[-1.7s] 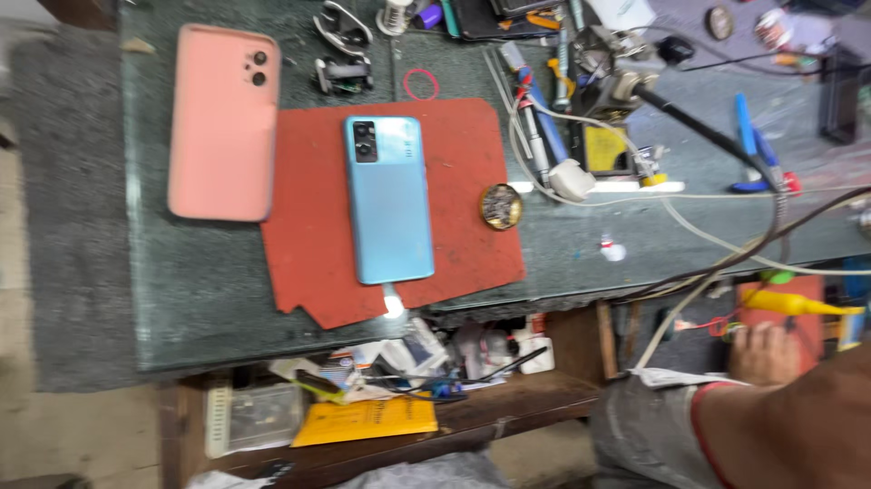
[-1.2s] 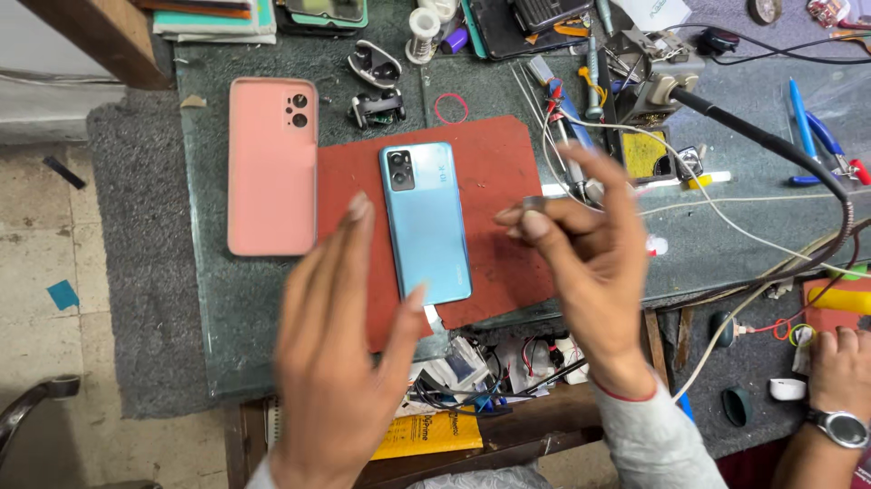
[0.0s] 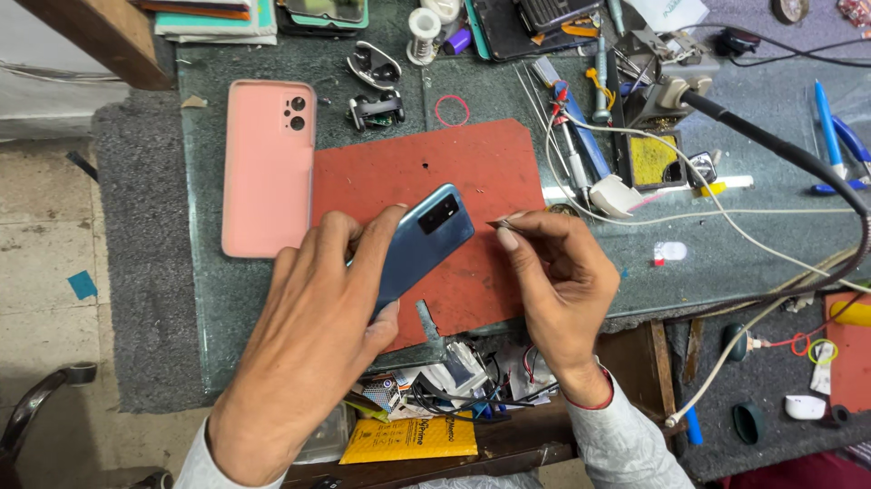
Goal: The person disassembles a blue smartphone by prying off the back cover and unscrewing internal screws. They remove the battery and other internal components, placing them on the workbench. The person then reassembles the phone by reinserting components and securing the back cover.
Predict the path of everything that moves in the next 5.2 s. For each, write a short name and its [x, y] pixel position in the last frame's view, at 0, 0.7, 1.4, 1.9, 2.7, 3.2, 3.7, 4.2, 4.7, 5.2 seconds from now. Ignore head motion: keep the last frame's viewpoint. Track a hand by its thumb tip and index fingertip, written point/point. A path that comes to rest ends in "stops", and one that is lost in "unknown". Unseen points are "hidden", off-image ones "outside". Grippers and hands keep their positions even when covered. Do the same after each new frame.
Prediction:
blue smartphone: [411, 247] [445, 249] [447, 252] [450, 250] [456, 250] [459, 259] [463, 231] [425, 230] [451, 222] [447, 225]
thin metal pry blade: [499, 223] [511, 211] [511, 213] [509, 215] [512, 220] [519, 227] [524, 219] [503, 220] [540, 228] [527, 243]
left hand: [393, 304]/[390, 209] [466, 283]/[441, 204] [465, 283]/[445, 213] [465, 282]/[447, 223] [467, 277]/[454, 225] [482, 284]/[464, 226] [520, 249]/[481, 188] [516, 248]/[488, 233] [516, 247]/[473, 225] [512, 250]/[471, 236]
right hand: [511, 236]/[518, 219] [519, 224]/[525, 203] [518, 227]/[524, 209] [517, 228]/[521, 212] [523, 229]/[520, 209] [527, 238]/[519, 217] [555, 240]/[541, 213] [527, 230]/[509, 215] [555, 245]/[555, 217] [551, 261]/[543, 239]

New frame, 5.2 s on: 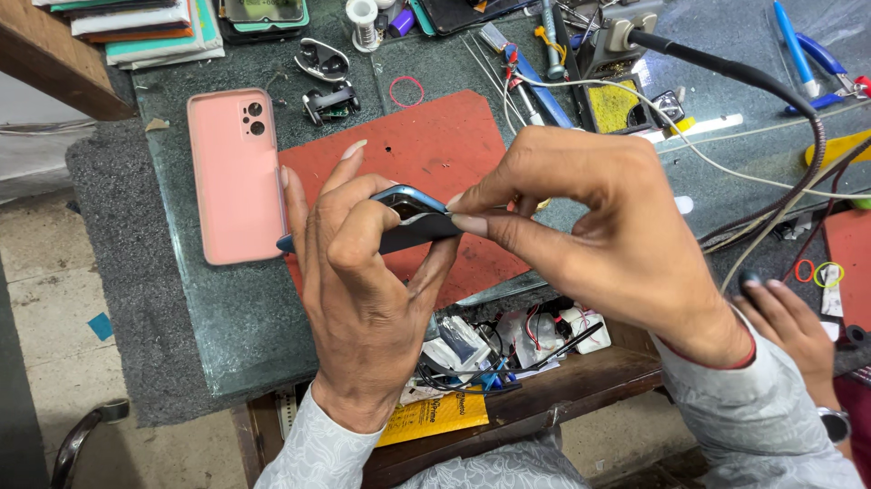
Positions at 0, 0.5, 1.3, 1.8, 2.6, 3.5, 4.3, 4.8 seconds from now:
blue smartphone: [403, 212] [373, 207] [368, 203] [354, 185] [431, 192] [402, 201] [394, 214] [373, 216]
phone back cover: hidden hidden [365, 234] [408, 221] [413, 226] [417, 233] [410, 257] [379, 258]
thin metal pry blade: [455, 212] [437, 211] hidden hidden hidden [475, 198] [436, 241] [427, 246]
left hand: [457, 223]/[389, 212] [449, 227]/[416, 203] [445, 225]/[427, 193] [453, 192]/[411, 177] [467, 199]/[427, 188] [451, 268]/[410, 223] [439, 282]/[394, 249] [412, 258]/[378, 239]
right hand: [481, 225]/[468, 205] [462, 222]/[456, 211] [483, 225]/[451, 199] [484, 196]/[448, 175] [495, 192]/[473, 177] [502, 210]/[494, 186] [468, 249]/[453, 234] [465, 255]/[443, 239]

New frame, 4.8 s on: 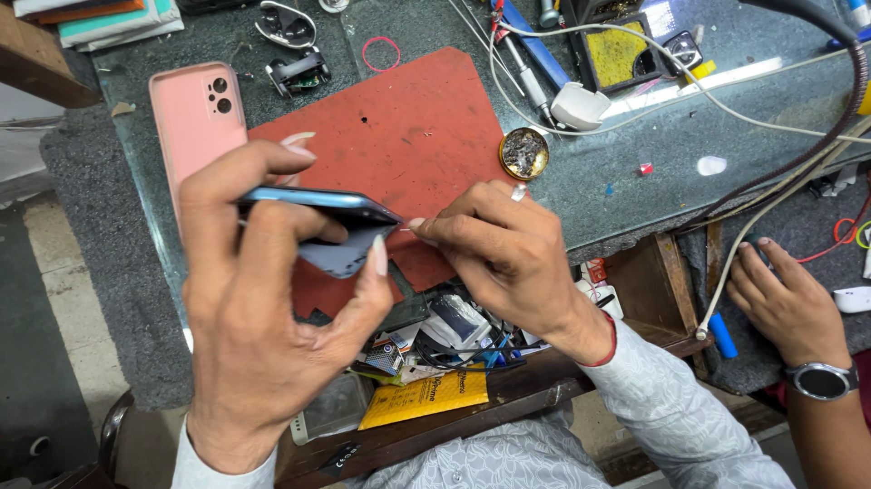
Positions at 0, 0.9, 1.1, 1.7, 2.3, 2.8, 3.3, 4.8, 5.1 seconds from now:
blue smartphone: [324, 204] [349, 230] [372, 226] [367, 236] [365, 218] [362, 219] [321, 222] [411, 228] [414, 222]
phone back cover: [333, 250] [361, 247] [390, 242] [414, 250] [399, 273] [366, 284] [389, 284] [201, 168] [208, 160]
pink phone case: [199, 136] [199, 136] [199, 136] [199, 136] [199, 136] [199, 136] [199, 136] [198, 172] [205, 164]
thin metal pry blade: [406, 228] [432, 224] [421, 222] [444, 233] [442, 222] [472, 168] stops
left hand: [375, 247]/[329, 230] [314, 257]/[314, 254] [366, 274]/[357, 247] [415, 284]/[394, 244] [419, 305]/[403, 254] [361, 227]/[348, 157] [319, 205]/[307, 186] [406, 247]/[390, 190] [413, 251]/[388, 197]
right hand: [446, 237]/[418, 222] [454, 221]/[449, 214] [450, 221]/[436, 213] [475, 242]/[457, 230] [459, 221]/[457, 212] [437, 251]/[452, 199] [432, 246]/[426, 188] [238, 234]/[198, 188] [229, 271]/[198, 212]

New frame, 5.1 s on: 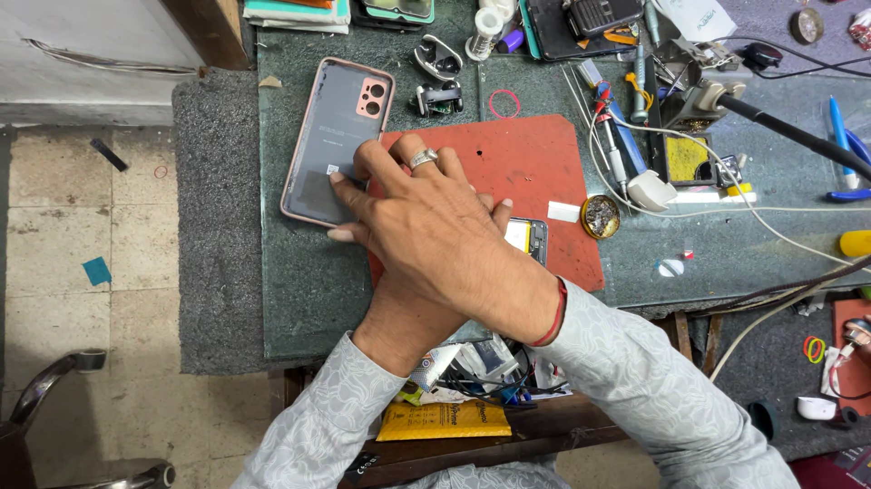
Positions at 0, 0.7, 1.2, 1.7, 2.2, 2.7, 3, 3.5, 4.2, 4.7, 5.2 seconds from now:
blue smartphone: [520, 239] [486, 246] [482, 243] [477, 250] [486, 262] [494, 213] [471, 222] [482, 212] [475, 227] [485, 227] [484, 226]
silver precision screwdriver: [614, 158] [614, 158] [614, 158] [614, 158] [614, 158] [614, 158] [614, 158] [619, 149] [711, 155] [551, 191] [540, 195]
left hand: [511, 265]/[503, 213] [521, 257]/[501, 211] [518, 255]/[497, 209] [493, 297]/[473, 210] [466, 307]/[497, 210] [477, 262]/[434, 186] [452, 247]/[446, 186] [482, 260]/[440, 187] [465, 287]/[446, 180] [503, 260]/[490, 177] [492, 254]/[485, 178]

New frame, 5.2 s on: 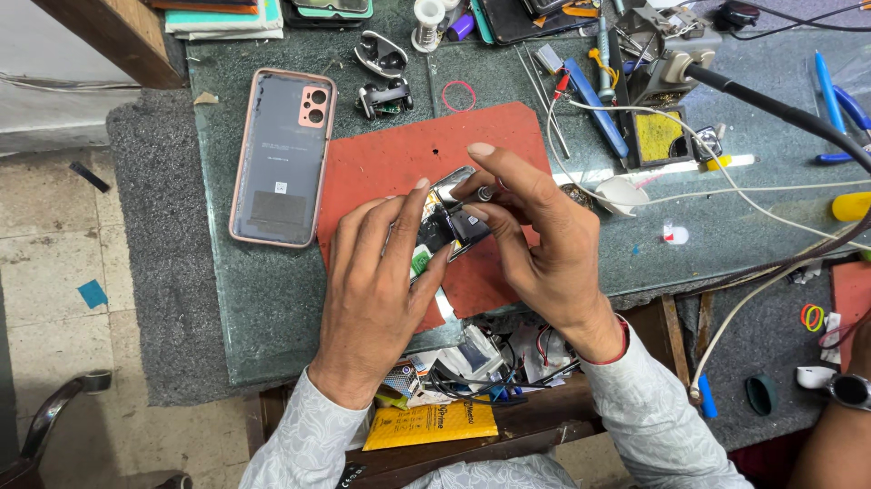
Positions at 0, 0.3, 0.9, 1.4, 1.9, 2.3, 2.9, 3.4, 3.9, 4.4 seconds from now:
blue smartphone: [430, 231] [428, 231] [432, 232] [433, 232] [434, 233] [443, 223] [446, 226] [449, 219] [460, 210] [460, 214]
silver precision screwdriver: [485, 194] [479, 195] [475, 193] [475, 196] [463, 198] [474, 196] [476, 192] [505, 187] [508, 217] [493, 231]
left hand: [445, 258]/[423, 182] [447, 259]/[423, 184] [450, 258]/[425, 187] [447, 258]/[426, 190] [452, 252]/[433, 201] [455, 222]/[444, 204] [449, 224]/[439, 204] [453, 228]/[445, 207] [434, 223]/[433, 210] [454, 219]/[442, 209]
right hand: [482, 205]/[483, 147] [476, 209]/[474, 151] [489, 215]/[467, 158] [474, 207]/[465, 166] [476, 201]/[456, 161] [485, 202]/[466, 163] [470, 205]/[472, 141] [491, 196]/[524, 137] [497, 225]/[517, 164] [485, 239]/[486, 200]

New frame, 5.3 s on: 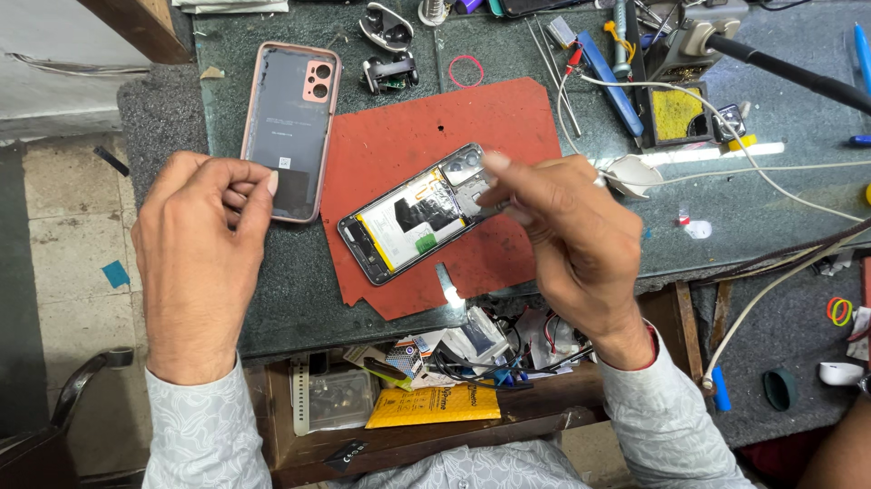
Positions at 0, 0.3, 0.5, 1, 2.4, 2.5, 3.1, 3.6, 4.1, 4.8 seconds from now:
blue smartphone: [421, 213] [421, 213] [421, 213] [421, 213] [484, 190] [485, 189] [487, 183] [493, 184] [442, 212] [442, 212]
left hand: [270, 185]/[260, 179] [265, 182]/[260, 170] [267, 182]/[258, 171] [415, 217]/[405, 195] [478, 229]/[466, 209] [480, 229]/[468, 207] [466, 218]/[467, 206] [469, 213]/[468, 197] [286, 170]/[283, 157] [462, 217]/[458, 183]
right hand: [504, 210]/[491, 167] [509, 209]/[491, 178] [505, 215]/[493, 175] [519, 213]/[493, 168] [521, 202]/[556, 155] [514, 204]/[556, 163] [531, 195]/[551, 162] [533, 200]/[529, 156] [550, 192]/[544, 152] [555, 199]/[539, 150]

